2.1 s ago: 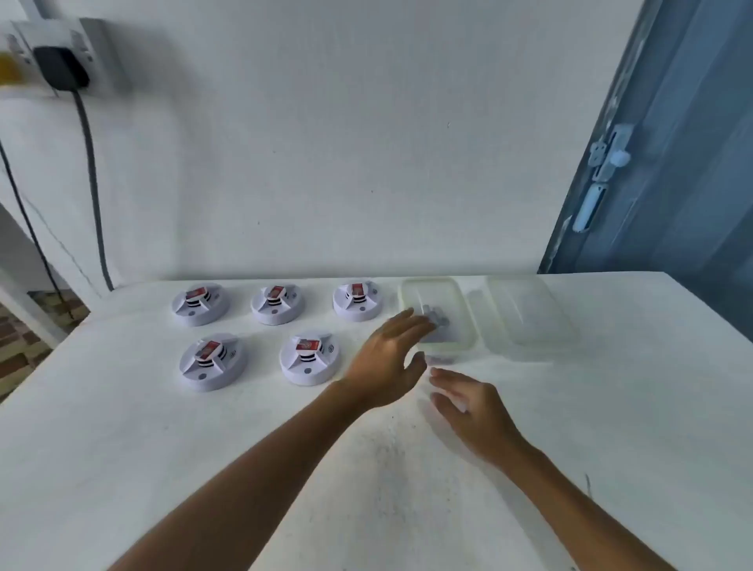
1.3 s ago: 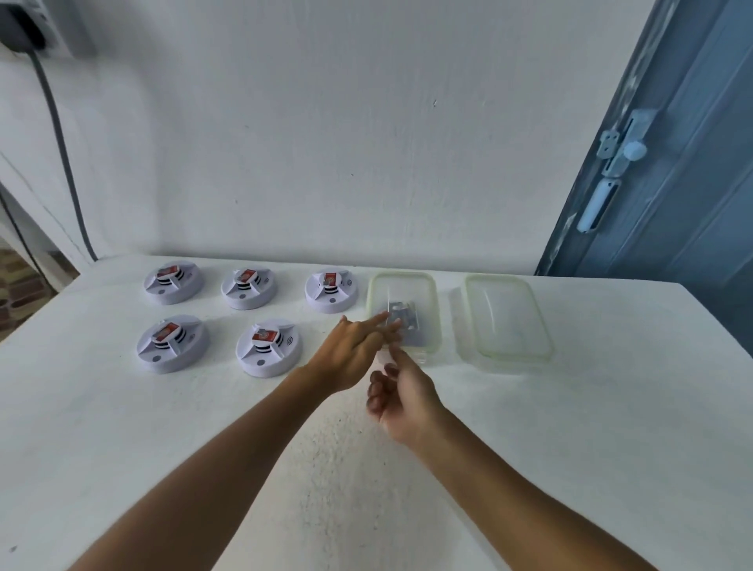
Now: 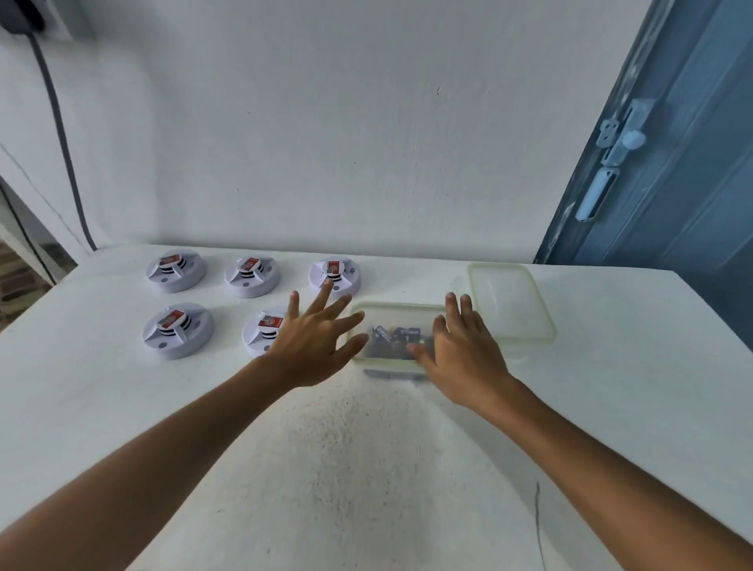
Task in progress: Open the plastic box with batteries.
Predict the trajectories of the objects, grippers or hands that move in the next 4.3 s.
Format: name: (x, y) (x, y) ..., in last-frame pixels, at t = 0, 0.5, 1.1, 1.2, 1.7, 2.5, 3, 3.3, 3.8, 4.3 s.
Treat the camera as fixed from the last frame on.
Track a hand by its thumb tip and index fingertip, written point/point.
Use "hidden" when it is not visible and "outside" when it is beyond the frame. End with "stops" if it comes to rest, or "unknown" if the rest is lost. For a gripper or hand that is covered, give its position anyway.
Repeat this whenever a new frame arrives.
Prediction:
clear plastic box of batteries: (402, 344) (405, 347) (409, 348) (409, 349) (403, 350) (393, 332) (393, 333) (393, 334) (395, 333) (393, 341)
left hand: (367, 333)/(365, 310) (393, 350)/(391, 316) (395, 356)/(390, 316) (394, 356)/(390, 317) (411, 404)/(404, 351) (386, 327)/(376, 295) (386, 329)/(373, 296) (387, 331)/(372, 296) (398, 373)/(397, 358) (373, 352)/(368, 331)
right hand: (412, 339)/(440, 311) (390, 365)/(383, 379) (393, 365)/(382, 377) (390, 364)/(378, 380) (412, 321)/(408, 300) (368, 390)/(375, 405) (379, 361)/(367, 377) (376, 360)/(369, 387) (400, 298)/(400, 287) (391, 316)/(424, 299)

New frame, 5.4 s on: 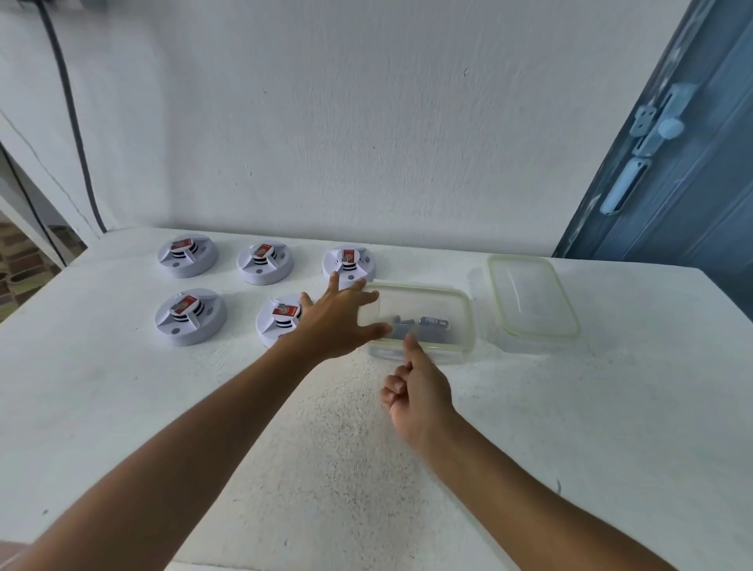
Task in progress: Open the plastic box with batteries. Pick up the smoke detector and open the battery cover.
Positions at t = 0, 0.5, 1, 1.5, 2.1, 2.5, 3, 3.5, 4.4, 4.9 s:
clear plastic box of batteries: (415, 328) (412, 326) (417, 334) (417, 333) (414, 348) (417, 324) (432, 312) (421, 321) (423, 324) (423, 294)
clear green-rimmed lid of battery box: (415, 317) (412, 316) (416, 323) (417, 323) (358, 241) (350, 286) (399, 330) (414, 337) (422, 341) (422, 309)
left hand: (391, 326)/(377, 290) (413, 375)/(398, 342) (391, 325)/(382, 292) (396, 311)/(388, 280) (325, 281)/(336, 225) (323, 294)/(317, 255) (378, 325)/(377, 319) (369, 335)/(366, 319) (408, 386)/(389, 333) (406, 340)/(394, 302)
right hand: (402, 337)/(397, 359) (423, 307)/(426, 293) (405, 358)/(420, 357) (457, 331)/(478, 304) (383, 259)/(372, 254) (411, 373)/(400, 359) (435, 371)/(434, 363) (424, 375)/(409, 358) (434, 392)/(457, 357) (433, 353)/(451, 336)

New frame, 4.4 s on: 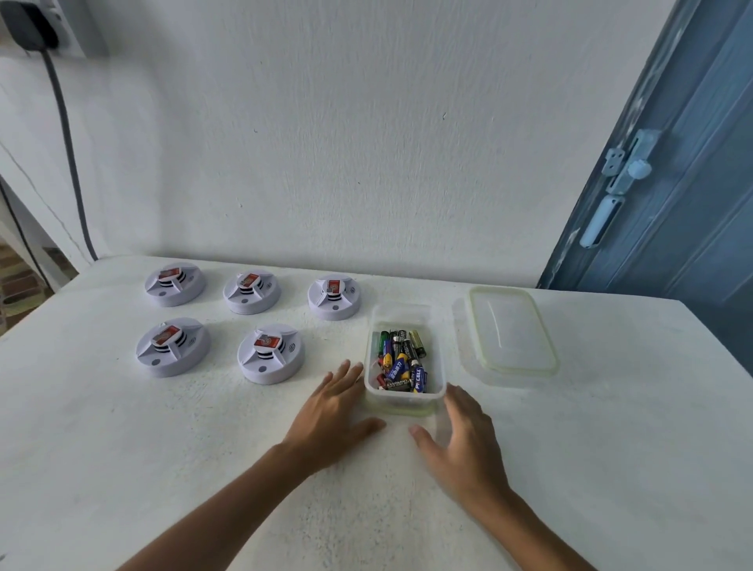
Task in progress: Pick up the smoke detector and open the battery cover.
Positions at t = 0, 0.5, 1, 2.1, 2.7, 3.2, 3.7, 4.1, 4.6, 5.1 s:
clear plastic box of batteries: (404, 357) (407, 325) stops
clear green-rimmed lid of battery box: (404, 373) (406, 340) stops
empty clear plastic box: (508, 339) (508, 339) (508, 339) (508, 339) (500, 333) (536, 335) (529, 340) (522, 338) (538, 334) (529, 337)
clear green-rimmed lid of empty box: (513, 330) (513, 330) (513, 330) (513, 330) (502, 324) (539, 326) (532, 331) (524, 328) (542, 325) (532, 327)
left hand: (386, 421)/(371, 365) (388, 372)/(377, 333) (403, 326)/(408, 304) (492, 345)/(515, 330) (530, 360)/(509, 348) (515, 340)/(508, 314) (508, 342)/(505, 316) (532, 369)/(513, 353) (525, 330)/(503, 308) (533, 340)/(496, 311)
right hand: (413, 428)/(438, 391) (416, 385)/(434, 368) (455, 391)/(449, 384) (529, 413)/(546, 434) (523, 320)/(524, 323) (532, 352)/(530, 357) (524, 348)/(525, 358) (574, 321)/(565, 327) (559, 364)/(557, 363) (530, 363)/(537, 366)

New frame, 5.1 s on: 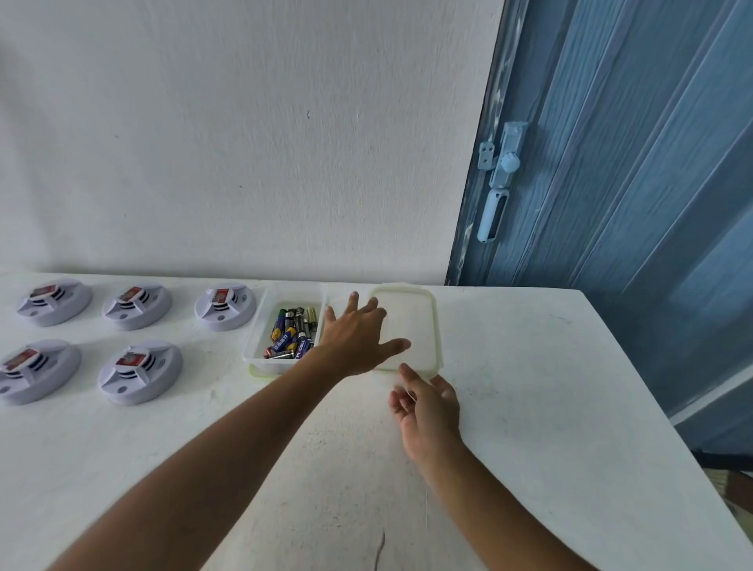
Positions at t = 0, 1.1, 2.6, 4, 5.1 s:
empty clear plastic box: (404, 338) (415, 338) (416, 344) (450, 300) (402, 333)
clear green-rimmed lid of empty box: (404, 328) (416, 329) (416, 333) (364, 299) (397, 345)
left hand: (407, 341)/(381, 313) (395, 342)/(388, 322) (422, 343)/(393, 308) (348, 291)/(351, 265) (370, 355)/(359, 321)
right hand: (399, 366)/(417, 367) (413, 354)/(418, 359) (464, 348)/(450, 359) (433, 349)/(433, 346) (434, 372)/(427, 336)

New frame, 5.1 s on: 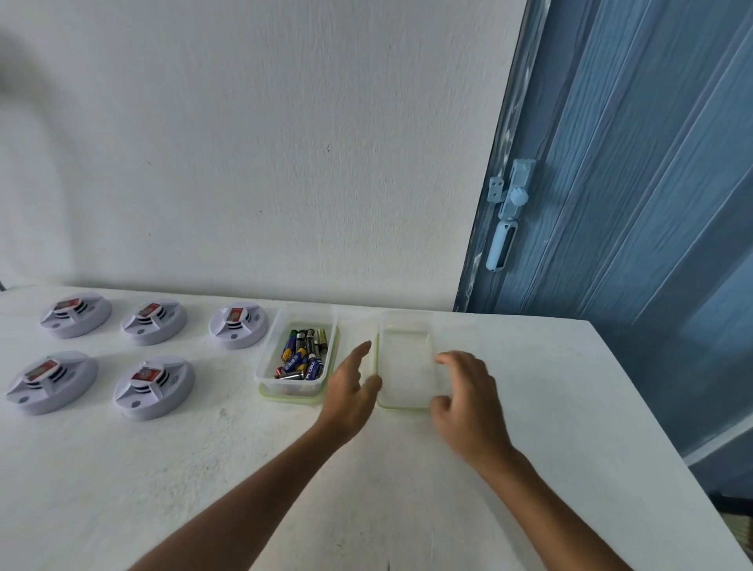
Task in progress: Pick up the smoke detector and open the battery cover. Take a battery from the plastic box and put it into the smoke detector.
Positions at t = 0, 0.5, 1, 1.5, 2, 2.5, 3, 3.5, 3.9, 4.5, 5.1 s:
white round smoke detector: (154, 387) (154, 387) (154, 387) (154, 387) (139, 383) (119, 369) (106, 373) (87, 366) (99, 375) (81, 334) (355, 309)
white detector back cover plate: hidden hidden hidden hidden hidden hidden (137, 371) (122, 370) (119, 380) (155, 387) (175, 387)
left hand: (379, 379)/(369, 345) (397, 415)/(374, 359) (396, 416)/(377, 364) (396, 405)/(372, 347) (217, 379)/(214, 341) (143, 350)/(164, 335) (116, 344)/(159, 347) (95, 334)/(136, 343) (98, 345)/(142, 355) (65, 313)/(103, 311) (337, 281)/(370, 286)
right hand: (443, 399)/(436, 362) (412, 418)/(434, 381) (414, 420)/(433, 390) (466, 392)/(473, 352) (257, 374)/(264, 323) (172, 371)/(180, 345) (112, 391)/(149, 347) (134, 362)/(125, 364) (98, 378)/(123, 365) (155, 372)/(167, 357) (367, 335)/(372, 316)

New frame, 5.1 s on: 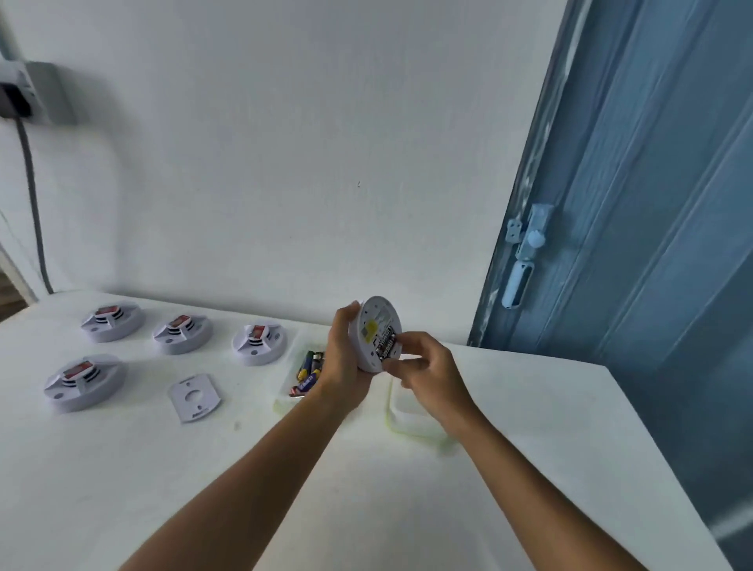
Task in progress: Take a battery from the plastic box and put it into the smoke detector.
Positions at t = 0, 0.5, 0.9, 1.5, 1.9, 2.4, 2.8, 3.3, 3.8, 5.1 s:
white round smoke detector: (375, 334) (421, 334) (411, 331) (379, 334) (377, 335) (381, 333) (384, 332) (367, 341) (296, 332) (219, 315)
black battery: (387, 346) (420, 348) (414, 348) (413, 378) (411, 377) stops
black battery: (382, 339) (382, 339) (382, 339) (382, 339) (386, 333) (391, 333) (410, 318) (416, 364) hidden hidden
left hand: (359, 306)/(390, 313) (401, 309)/(423, 312) (396, 311)/(416, 313) (366, 315)/(382, 317) (364, 314)/(390, 322) (369, 313)/(394, 327) (368, 312)/(396, 320) (346, 319)/(370, 323) (276, 310)/(303, 311) (233, 299)/(268, 302)
right hand: (384, 361)/(390, 342) (411, 360)/(423, 344) (412, 352)/(424, 344) (427, 361)/(419, 350) (386, 356)/(386, 338) (387, 354)/(388, 329) (410, 333)/(408, 332) (404, 371)/(416, 380) (364, 347)/(356, 338) (275, 318)/(267, 309)

